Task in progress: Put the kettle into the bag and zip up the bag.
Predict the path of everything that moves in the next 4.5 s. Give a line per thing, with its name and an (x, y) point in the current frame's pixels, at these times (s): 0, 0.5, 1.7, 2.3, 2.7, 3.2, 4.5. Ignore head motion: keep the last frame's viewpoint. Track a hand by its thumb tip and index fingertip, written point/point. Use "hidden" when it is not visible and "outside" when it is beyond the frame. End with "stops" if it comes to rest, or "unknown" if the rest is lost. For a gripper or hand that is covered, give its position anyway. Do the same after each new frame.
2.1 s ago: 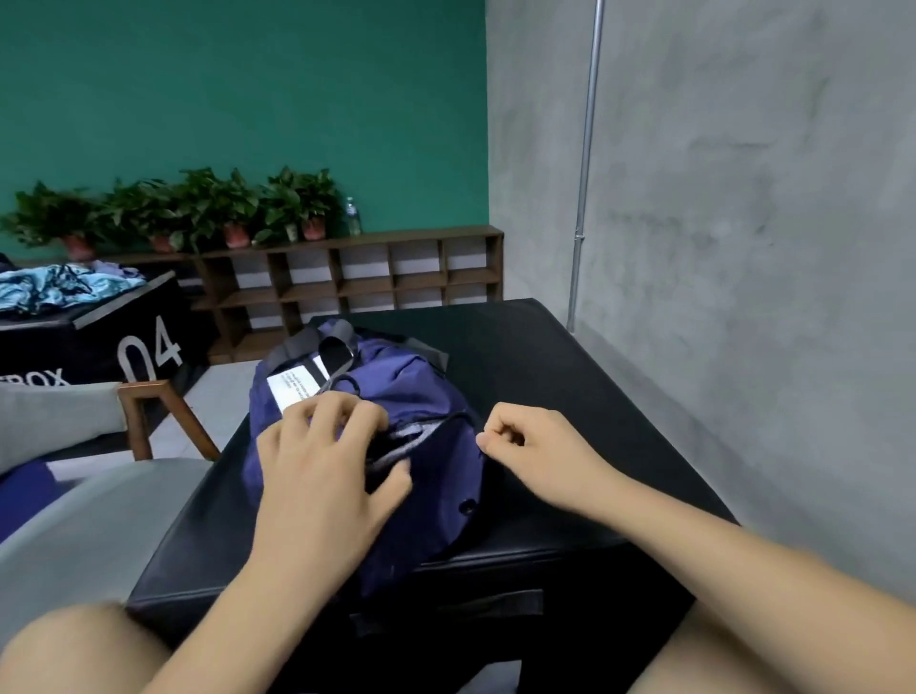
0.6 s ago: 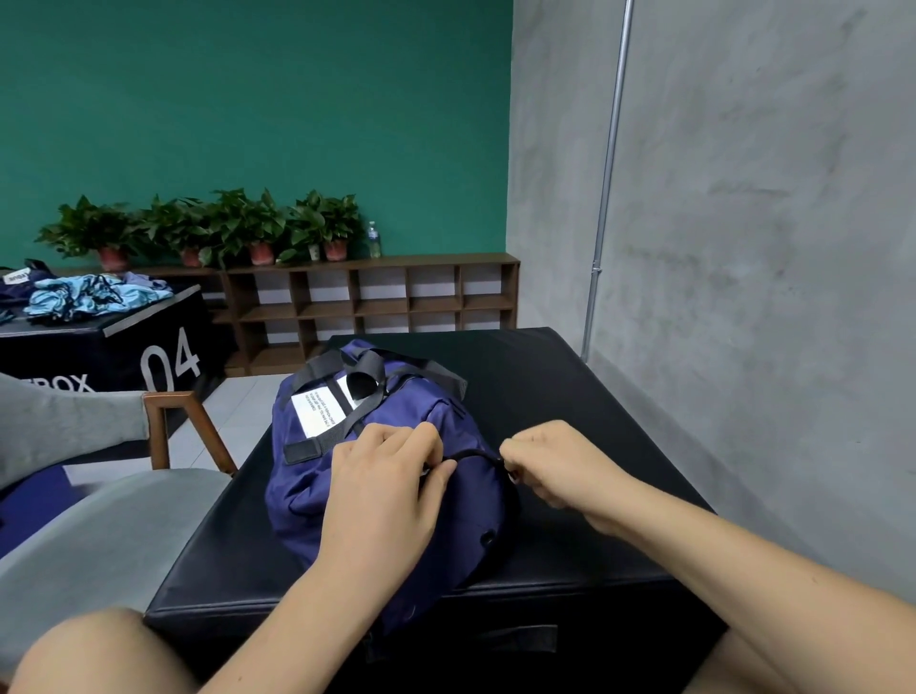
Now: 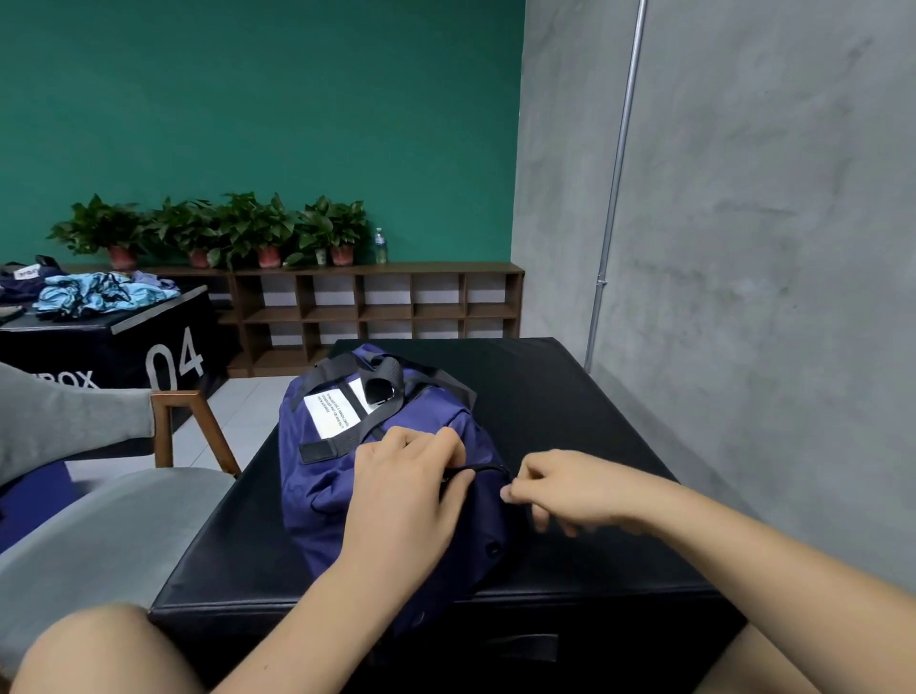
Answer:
navy blue duffel bag: (398, 449) (400, 449) (390, 447) (385, 447) (393, 450) (401, 465) (379, 482)
left hand: (468, 476)/(453, 477) (470, 477)/(457, 479) (477, 469)/(470, 460) (474, 463)/(452, 472) (450, 459)/(431, 473) (408, 471)/(386, 492) (351, 599)/(334, 619)
right hand: (504, 490)/(531, 504) (499, 471)/(509, 468) (484, 452)/(498, 475) (483, 488)/(488, 480) (483, 475)/(501, 470) (485, 462)/(505, 455) (443, 480)/(444, 471)

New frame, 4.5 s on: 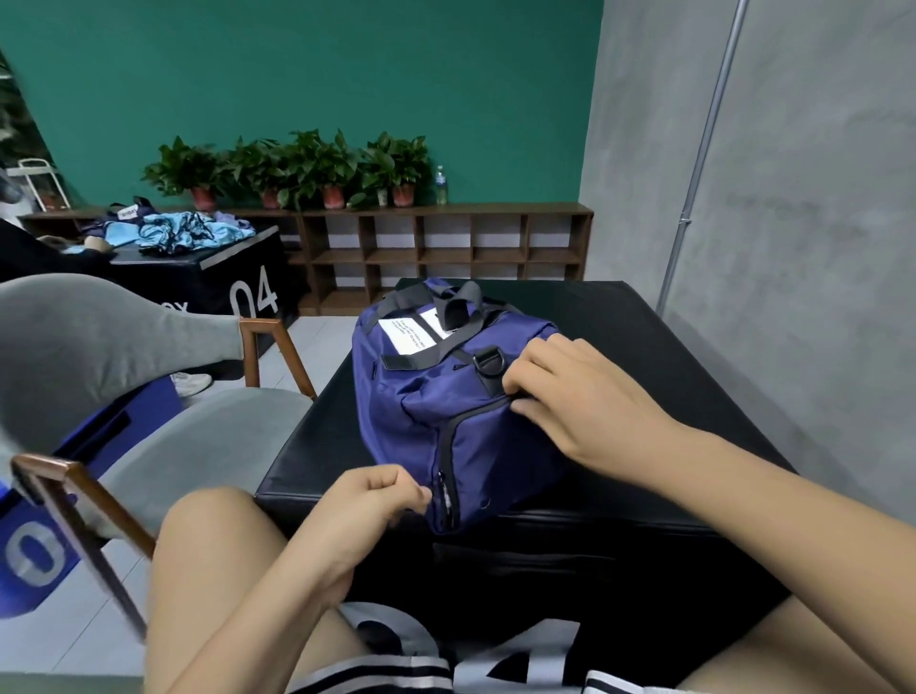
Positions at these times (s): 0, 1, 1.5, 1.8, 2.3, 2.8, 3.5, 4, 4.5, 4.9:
navy blue duffel bag: (455, 398) (471, 383) (492, 377) (494, 376) (505, 381) (477, 384) stops
left hand: (428, 499)/(416, 512) (505, 459)/(456, 393) (460, 407)/(419, 357) (408, 390)/(382, 354) (468, 391)/(455, 371) (364, 382)/(366, 370) (388, 396)/(381, 384) (384, 385)/(380, 382) (380, 377)/(377, 389) (372, 378)/(371, 389)
right hand: (518, 400)/(519, 392) (568, 415)/(588, 427) (534, 449)/(565, 470) (454, 467)/(449, 442) (580, 406)/(586, 380) (572, 420)/(572, 413) (538, 224)/(534, 239) (468, 317)/(480, 328) (398, 392)/(415, 407) (512, 366)/(533, 385)

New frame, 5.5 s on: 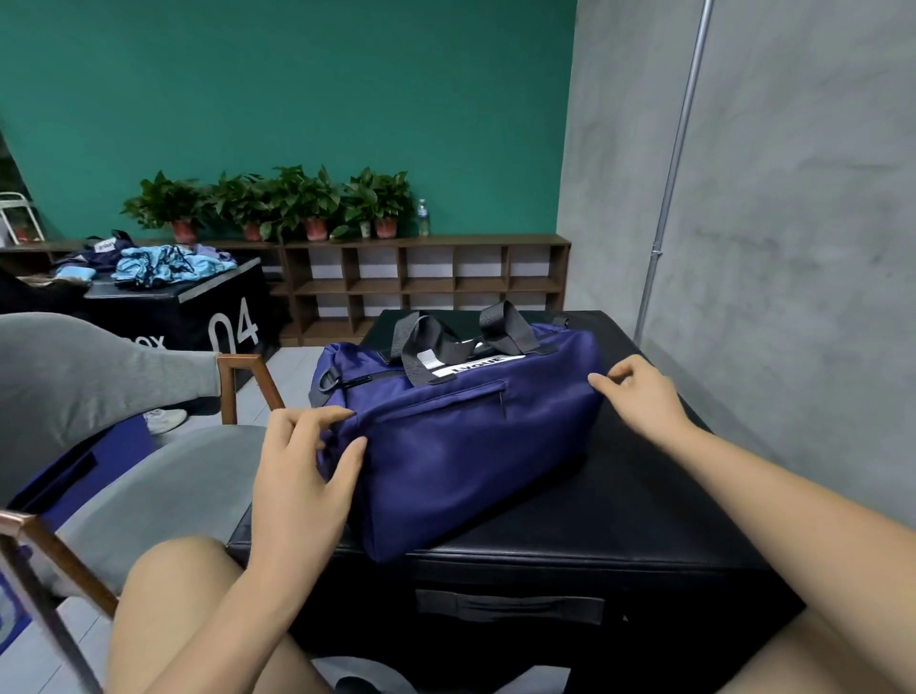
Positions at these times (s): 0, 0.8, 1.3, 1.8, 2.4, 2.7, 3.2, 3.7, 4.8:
navy blue duffel bag: (458, 426) (452, 406) (444, 412) (444, 423) (442, 424) (445, 424) (440, 422) (442, 418) (447, 387)
left hand: (360, 447)/(348, 419) (387, 455)/(375, 412) (514, 457)/(499, 423) (472, 399)/(466, 415) (467, 401)/(461, 417) (480, 434)/(443, 426) (466, 448)/(434, 470) (454, 448)/(424, 472) (439, 423)/(452, 423)
right hand: (591, 375)/(613, 382) (578, 434)/(588, 452) (463, 505)/(467, 525) (469, 501)/(490, 503) (493, 474)/(508, 492) (503, 484)/(522, 501) (531, 464)/(551, 482) (599, 429)/(617, 447) (475, 453)/(516, 465)

